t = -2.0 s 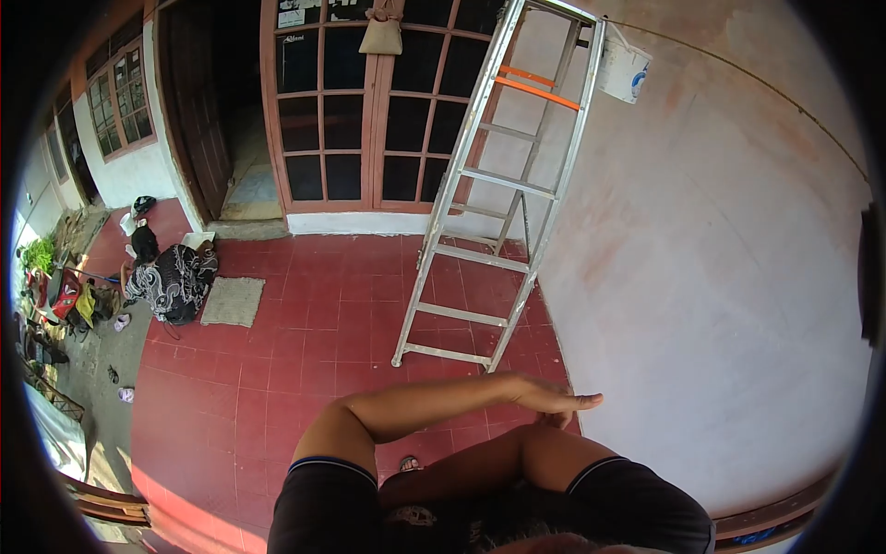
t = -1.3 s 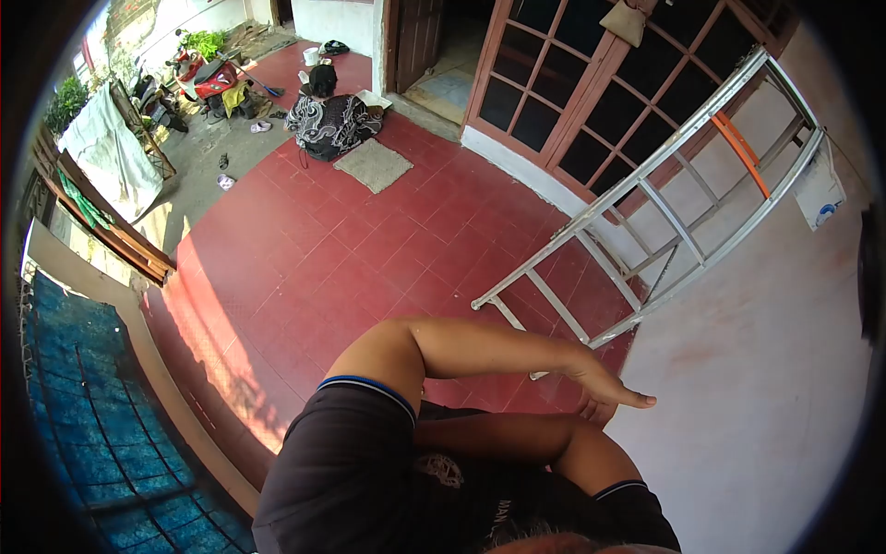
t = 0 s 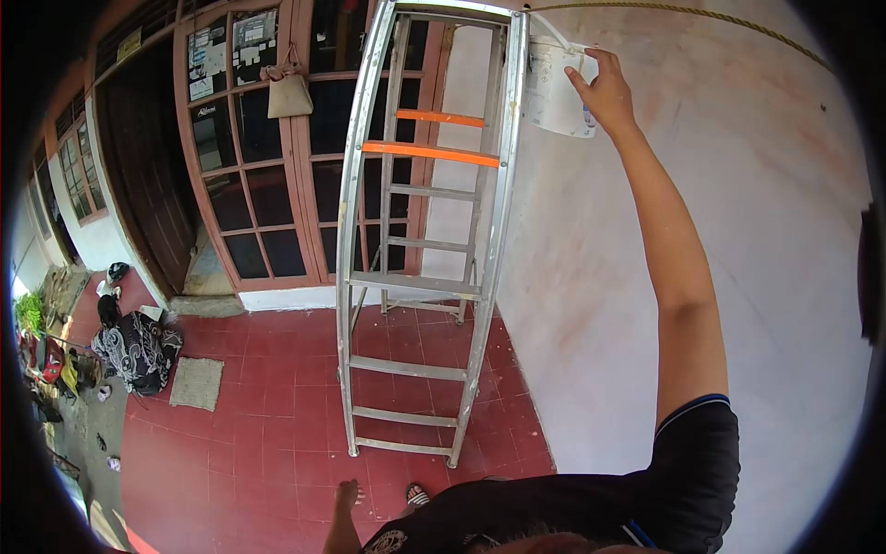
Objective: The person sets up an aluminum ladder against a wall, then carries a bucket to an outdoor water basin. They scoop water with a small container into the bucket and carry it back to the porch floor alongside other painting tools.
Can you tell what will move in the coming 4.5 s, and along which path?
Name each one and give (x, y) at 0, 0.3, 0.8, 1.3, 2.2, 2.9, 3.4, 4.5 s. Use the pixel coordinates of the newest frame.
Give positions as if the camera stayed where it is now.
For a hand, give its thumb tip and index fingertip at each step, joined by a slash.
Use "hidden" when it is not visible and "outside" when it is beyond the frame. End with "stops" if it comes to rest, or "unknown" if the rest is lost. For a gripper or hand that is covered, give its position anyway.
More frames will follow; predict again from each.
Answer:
white plastic paint bucket: (561, 91) (561, 90) (556, 88) (559, 83) (584, 110) (604, 227) (449, 359) outside
left hand: (355, 478)/(360, 484) (346, 506)/(357, 511) unknown
right hand: (572, 66)/(588, 55) (555, 27)/(565, 21) (537, 16)/(542, 14) (530, 7)/(533, 5) (622, 35)/(625, 36) (674, 142)/(661, 134) (514, 275)/(472, 246) unknown

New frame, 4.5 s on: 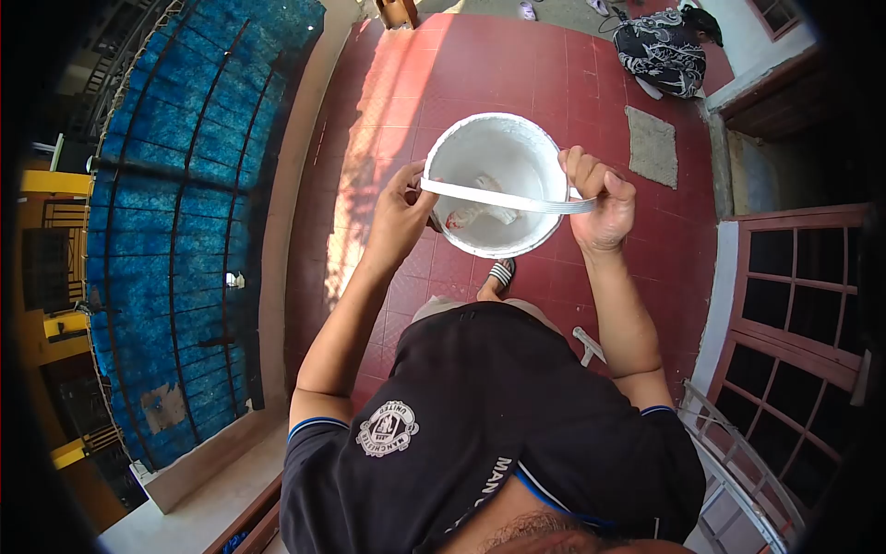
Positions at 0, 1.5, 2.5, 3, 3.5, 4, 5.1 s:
white plastic paint bucket: (496, 186) outside outside outside outside outside outside
left hand: (438, 180)/(436, 166) outside outside outside outside outside outside
right hand: (614, 176)/(601, 197) outside outside unknown

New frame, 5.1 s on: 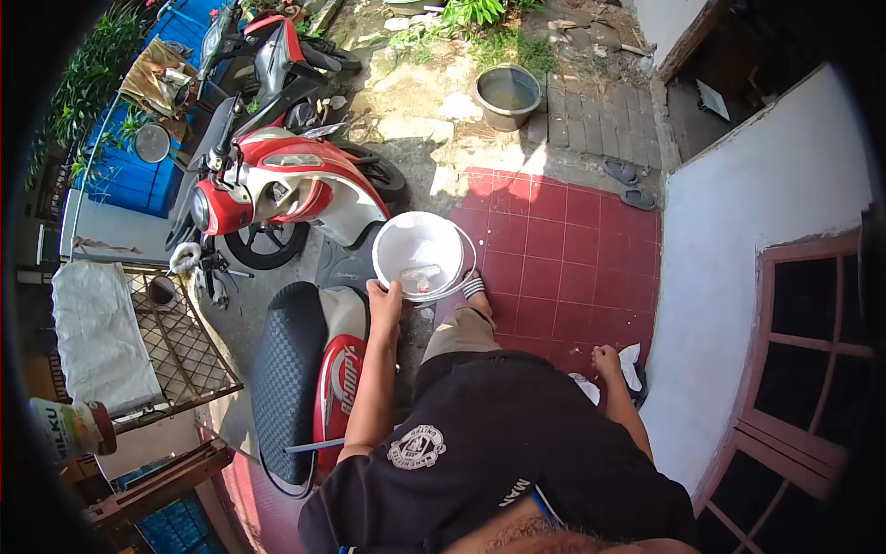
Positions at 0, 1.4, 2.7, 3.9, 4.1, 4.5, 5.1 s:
white plastic paint bucket: (418, 256) (340, 25) outside outside outside stops
left hand: (394, 278)/(387, 280) (333, 30)/(329, 34) outside outside outside stops
right hand: (596, 340)/(594, 347) (440, 1)/(443, 3) outside outside outside outside outside

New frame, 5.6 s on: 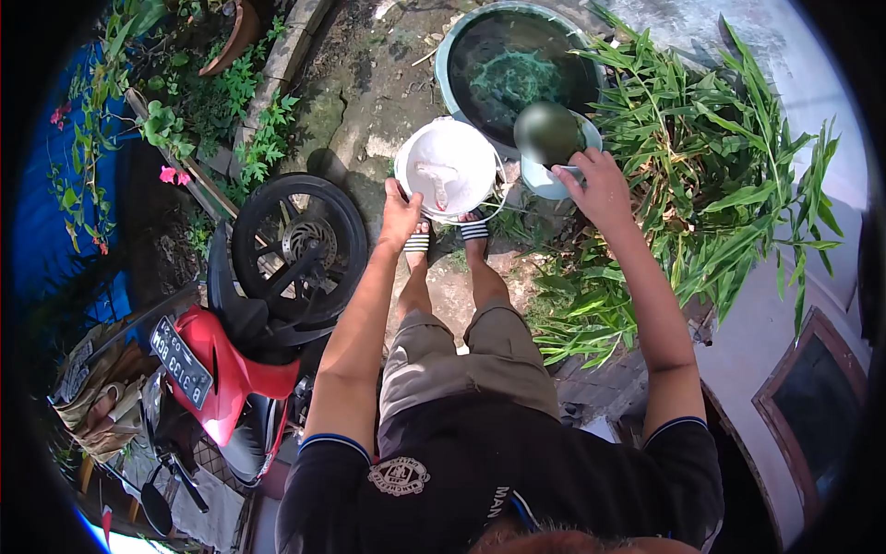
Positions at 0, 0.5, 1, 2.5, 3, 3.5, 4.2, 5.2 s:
white plastic paint bucket: (446, 168) (404, 217) (448, 280) (527, 507) (510, 520) (504, 516) (504, 496) (499, 480)
pale blue water dipper: (558, 150) (531, 110) (531, 110) hidden hidden hidden hidden hidden
left hand: (419, 191)/(403, 185) (379, 242)/(368, 232) (421, 299)/(414, 281) (529, 510)/(532, 503) (511, 523)/(515, 518) (504, 518)/(507, 514) (507, 497)/(508, 495) (504, 480)/(506, 478)
right hand: (559, 169)/(575, 164) (557, 193)/(563, 185) (496, 439)/(495, 440) (456, 512)/(458, 509) (458, 534)/(458, 531) (456, 537)/(455, 534) (461, 501)/(460, 499) (458, 482)/(458, 481)

